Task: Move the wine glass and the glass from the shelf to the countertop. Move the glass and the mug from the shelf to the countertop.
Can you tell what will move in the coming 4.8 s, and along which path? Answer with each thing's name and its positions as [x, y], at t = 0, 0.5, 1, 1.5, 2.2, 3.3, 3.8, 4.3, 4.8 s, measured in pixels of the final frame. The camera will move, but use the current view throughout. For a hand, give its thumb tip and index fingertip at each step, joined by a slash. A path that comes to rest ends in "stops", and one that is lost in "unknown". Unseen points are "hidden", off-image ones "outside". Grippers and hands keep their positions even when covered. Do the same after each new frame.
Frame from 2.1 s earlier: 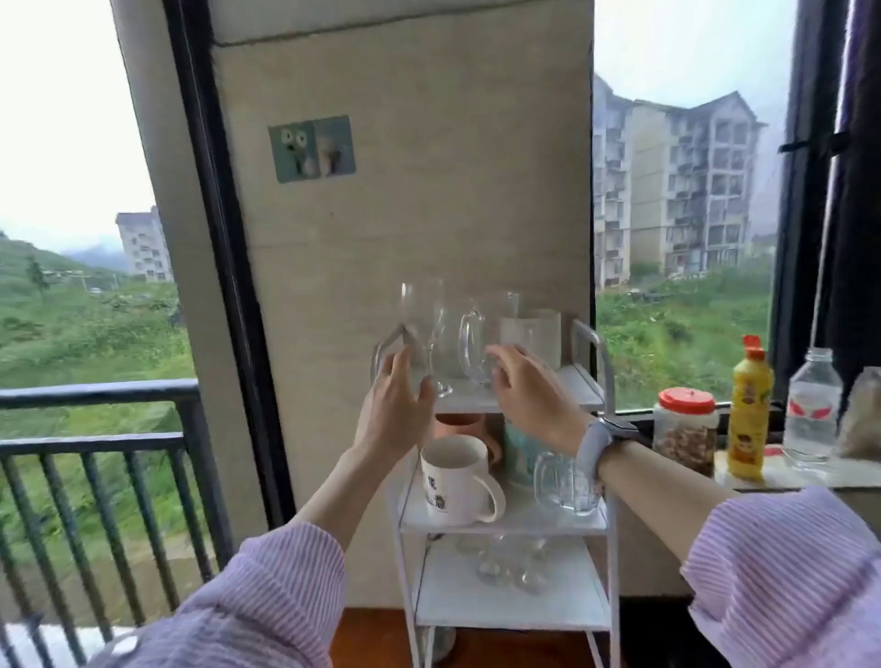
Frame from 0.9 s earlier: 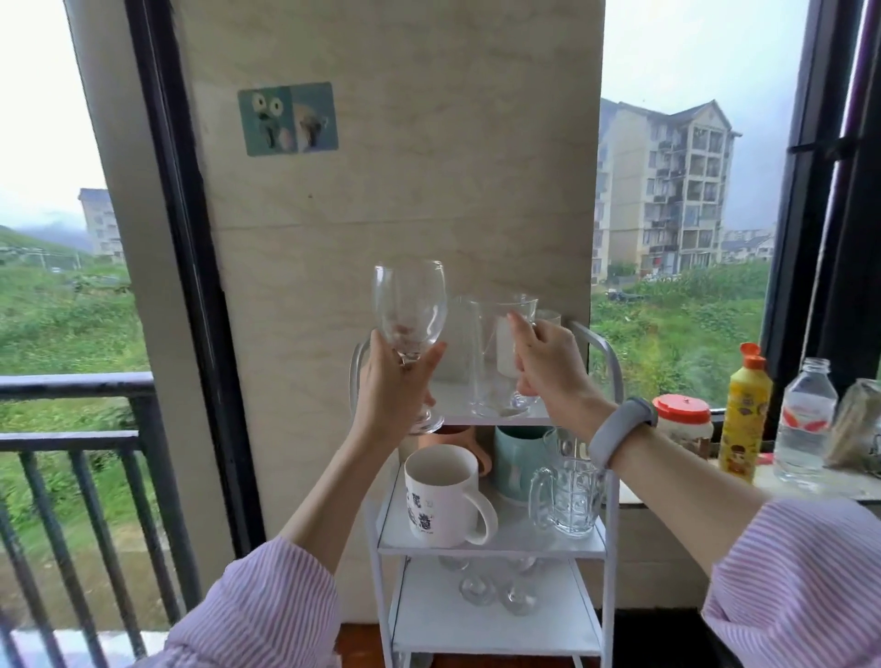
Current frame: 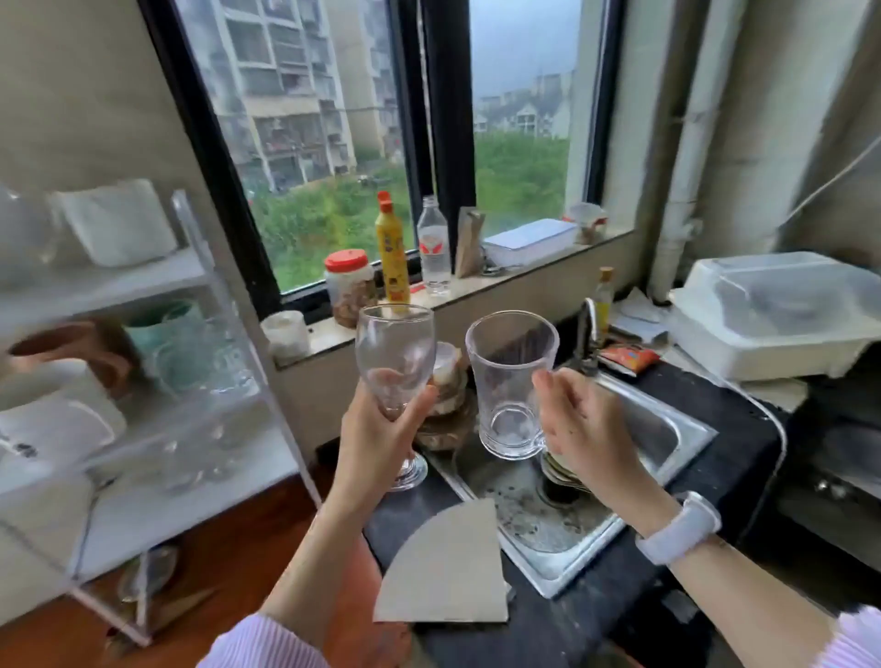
clear wine glass: [396, 369] outside outside outside outside outside outside hidden hidden
tall smooth glass with handle: [512, 383] outside outside outside outside outside outside hidden hidden
left hand: [443, 387]/[420, 382] outside outside outside outside outside outside outside/[854, 396] [674, 645]/[587, 640]
right hand: [543, 369]/[563, 416] outside outside outside outside outside outside outside/[879, 370] [707, 497]/[650, 501]

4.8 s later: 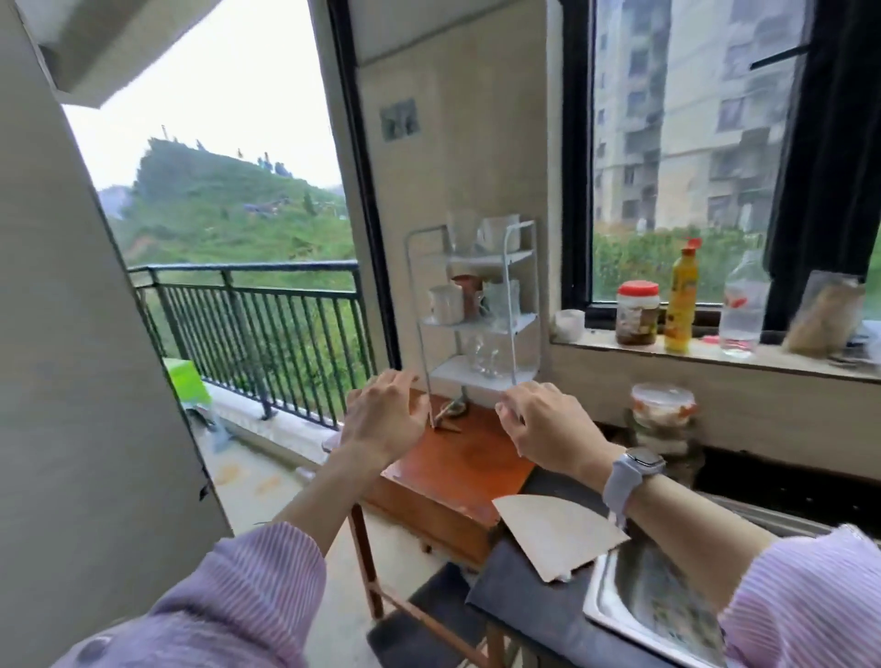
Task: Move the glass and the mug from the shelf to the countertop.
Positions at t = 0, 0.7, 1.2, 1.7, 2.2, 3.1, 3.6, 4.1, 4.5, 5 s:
ribbed glass with handle: [463, 231] [463, 231] [463, 231] [464, 231] [459, 230] [428, 234] [536, 296] outside hidden hidden
white mug with small colored print: [500, 234] [500, 234] [500, 234] [499, 234] [498, 233] [468, 245] [607, 333] outside hidden hidden
left hand: [428, 395]/[420, 381] [418, 250]/[421, 243] [452, 233]/[458, 226] [486, 238]/[483, 221] [449, 212]/[459, 229] [417, 248]/[427, 262] [525, 316]/[518, 331] outside unknown
right hand: [505, 406]/[505, 410] [458, 246]/[459, 245] [486, 231]/[485, 240] [496, 232]/[488, 239] [493, 223]/[487, 233] [460, 249]/[454, 270] [578, 339]/[563, 368] outside unknown

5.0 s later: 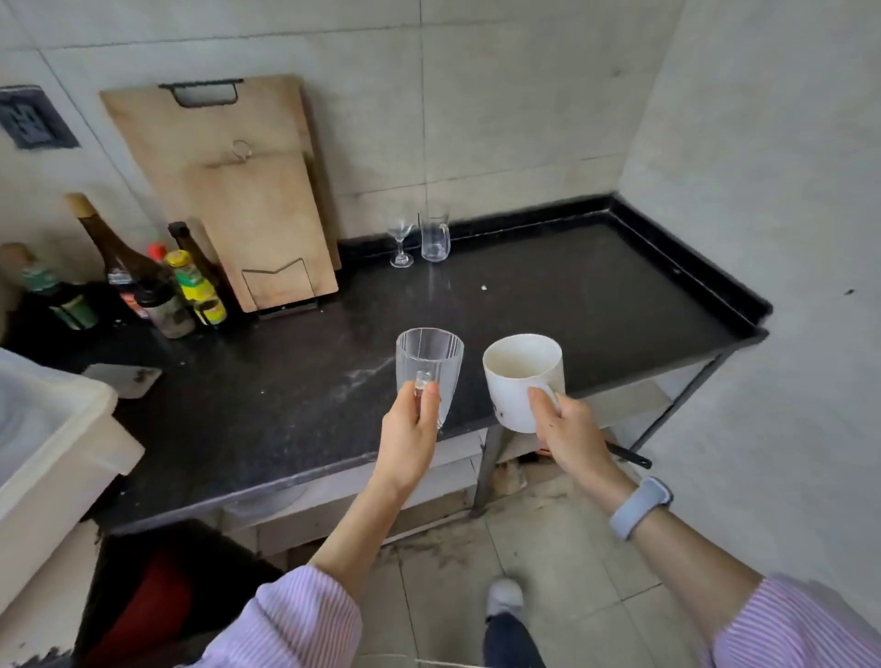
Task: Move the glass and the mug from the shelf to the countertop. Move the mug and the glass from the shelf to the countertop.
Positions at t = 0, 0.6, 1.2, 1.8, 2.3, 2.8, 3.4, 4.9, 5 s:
ribbed glass with handle: [428, 369] [481, 257] [472, 227] stops
white mug with small colored print: [524, 381] [526, 253] [507, 222] [503, 223] stops
left hand: [427, 383]/[424, 414] [484, 253]/[488, 269] [479, 230]/[484, 238] [481, 231]/[483, 233] [473, 255]/[460, 244] [291, 360]/[261, 351] unknown
right hand: [531, 389]/[536, 424] [529, 260]/[531, 278] [508, 232]/[513, 245] [508, 231]/[508, 242] [503, 240]/[504, 230] [335, 326]/[316, 318] unknown

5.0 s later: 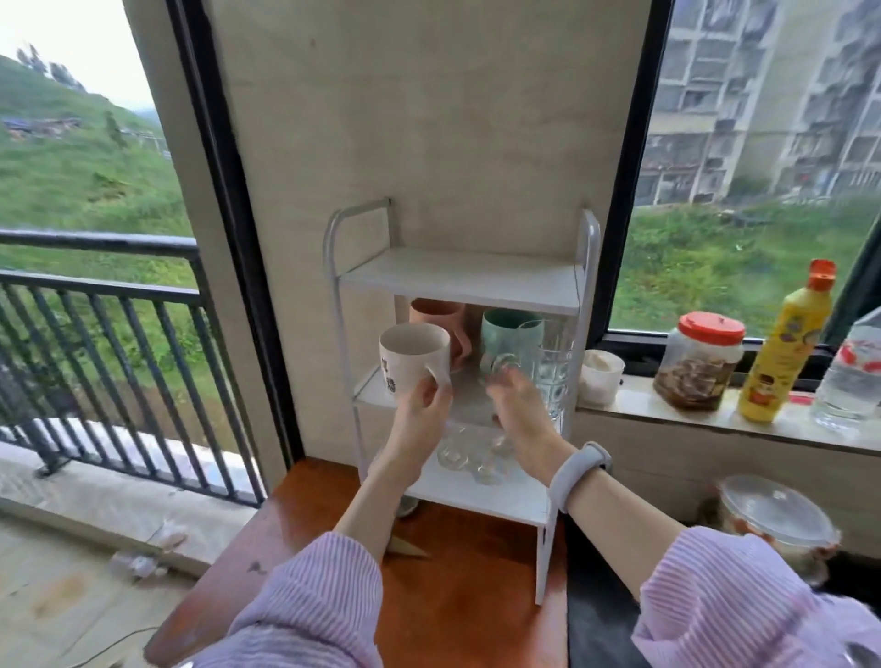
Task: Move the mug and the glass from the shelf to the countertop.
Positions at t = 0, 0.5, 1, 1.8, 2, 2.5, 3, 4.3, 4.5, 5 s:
white mug with black characters: [414, 361] [416, 374] [435, 505] hidden hidden hidden hidden hidden hidden hidden
grid-patterned glass mug: [542, 379] [538, 381] [528, 491] outside hidden hidden hidden hidden hidden hidden
left hand: [449, 378]/[458, 376] [422, 376]/[437, 391] [436, 524]/[439, 547] outside unknown
right hand: [486, 386]/[481, 370] [526, 364]/[527, 410] [538, 512]/[561, 581] unknown

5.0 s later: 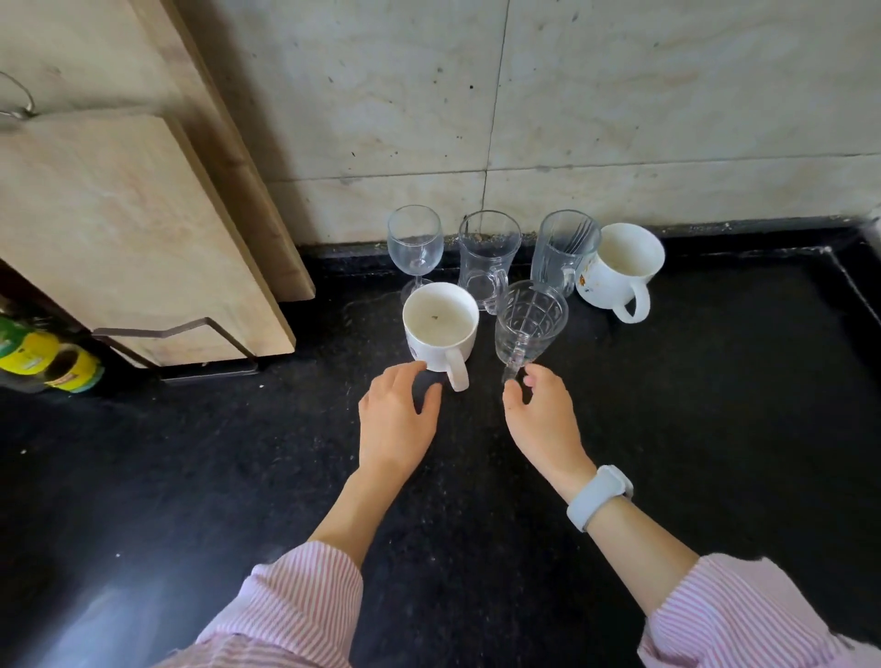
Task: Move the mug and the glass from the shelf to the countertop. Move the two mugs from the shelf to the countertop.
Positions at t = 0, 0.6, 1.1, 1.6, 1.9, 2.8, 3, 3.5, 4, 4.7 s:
left hand: [435, 384]/[425, 361] outside unknown
right hand: [507, 376]/[516, 368] outside unknown

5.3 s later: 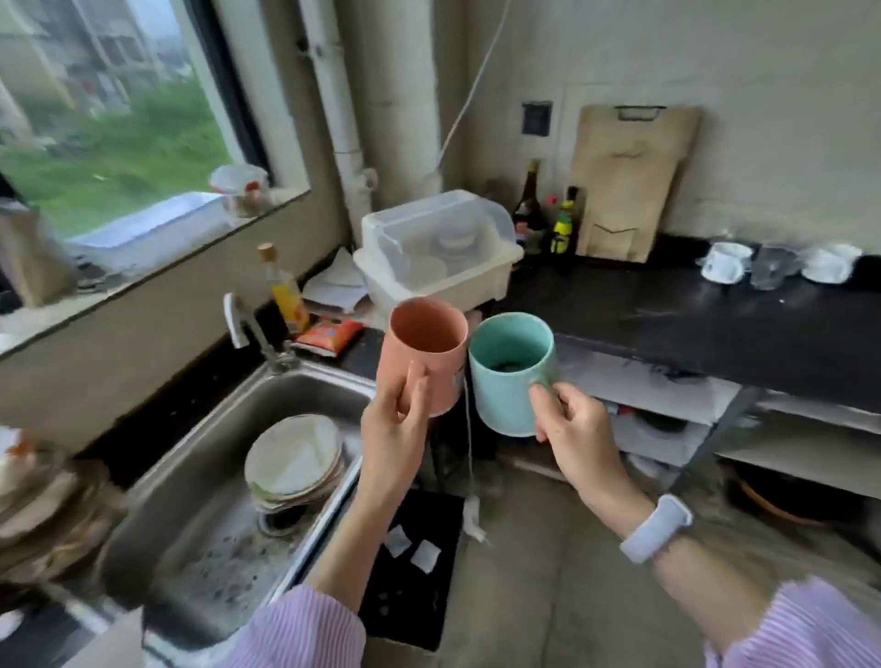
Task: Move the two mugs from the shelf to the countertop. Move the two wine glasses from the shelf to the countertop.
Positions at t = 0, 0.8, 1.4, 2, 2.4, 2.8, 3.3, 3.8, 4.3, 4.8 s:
salmon pink mug: [424, 355] [748, 250] [836, 245] [843, 244] [833, 250] [830, 251] [827, 248] hidden hidden hidden
mint green mug: [512, 373] [801, 286] outside outside outside outside outside hidden hidden hidden
left hand: [420, 374]/[423, 408] [738, 265]/[733, 288] [827, 260]/[833, 271] [829, 267]/[839, 278] [831, 275]/[832, 285] [830, 283]/[821, 286] [738, 282]/[725, 274] [559, 276]/[538, 268] [272, 620]/[210, 640] unknown
right hand: [528, 382]/[542, 423] [816, 306]/[805, 320] outside/[878, 301] outside [866, 285]/[857, 292] [860, 283]/[851, 296] [782, 280]/[778, 274] [605, 260]/[588, 256] [360, 480]/[320, 481] outside

